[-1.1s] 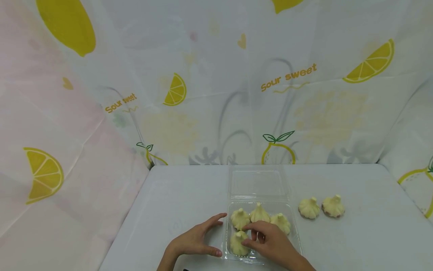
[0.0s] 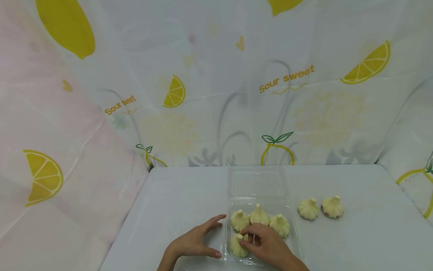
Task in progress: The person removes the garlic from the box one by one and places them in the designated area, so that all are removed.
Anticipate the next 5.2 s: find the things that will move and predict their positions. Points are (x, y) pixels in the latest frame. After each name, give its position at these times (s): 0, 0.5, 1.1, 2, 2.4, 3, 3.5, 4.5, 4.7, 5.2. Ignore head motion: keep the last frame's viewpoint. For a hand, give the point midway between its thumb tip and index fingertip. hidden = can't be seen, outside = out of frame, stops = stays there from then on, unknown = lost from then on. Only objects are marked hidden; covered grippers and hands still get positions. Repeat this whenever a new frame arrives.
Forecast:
white garlic bulb: (239, 245) (244, 241) (258, 232) (289, 211) (305, 203) (333, 195) (350, 193) (355, 206) stops
right hand: (236, 241) (242, 239) (257, 229) (295, 208) (313, 201) (343, 192) (363, 191) (365, 200) (364, 202) (362, 202)

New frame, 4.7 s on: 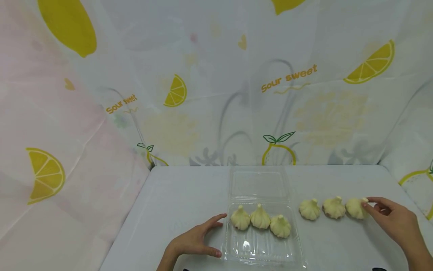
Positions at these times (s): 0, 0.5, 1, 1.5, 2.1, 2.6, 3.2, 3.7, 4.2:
right hand: (366, 203) (363, 203) (364, 201) (354, 199) (334, 198) (323, 199) (306, 204) (293, 210) (282, 217)

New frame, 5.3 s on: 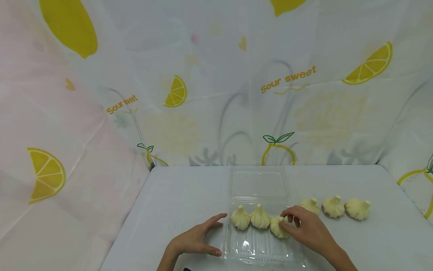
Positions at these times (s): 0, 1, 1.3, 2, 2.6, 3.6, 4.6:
white garlic bulb: (279, 227) (282, 221) (285, 218) (303, 214) (310, 223) (314, 229) (316, 231)
right hand: (277, 224) (283, 219) (287, 215) (307, 213) (314, 220) (317, 228) (318, 228)

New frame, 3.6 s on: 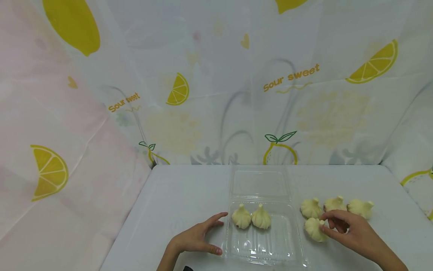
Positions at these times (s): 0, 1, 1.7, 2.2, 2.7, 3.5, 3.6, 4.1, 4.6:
right hand: (319, 227) (319, 228) (311, 221) (295, 217) (281, 213) (264, 209) (262, 209) (257, 210) (255, 211)

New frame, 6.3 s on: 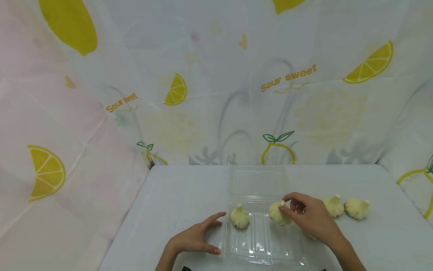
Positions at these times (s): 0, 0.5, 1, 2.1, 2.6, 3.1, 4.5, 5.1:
white garlic bulb: (280, 213) (293, 210) (305, 211) (335, 216) (340, 223) (340, 227) stops
right hand: (277, 207) (293, 206) (307, 206) (338, 208) (341, 214) (340, 218) (320, 211) (293, 210)

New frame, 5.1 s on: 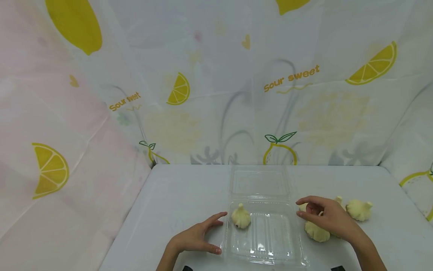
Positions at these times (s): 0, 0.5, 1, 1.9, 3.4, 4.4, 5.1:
white garlic bulb: (241, 217) (241, 217) (241, 217) (241, 217) (239, 217) (240, 218) (251, 212)
right hand: (295, 211) (277, 210) (264, 207) (244, 204) (235, 207) (237, 210) (248, 206)

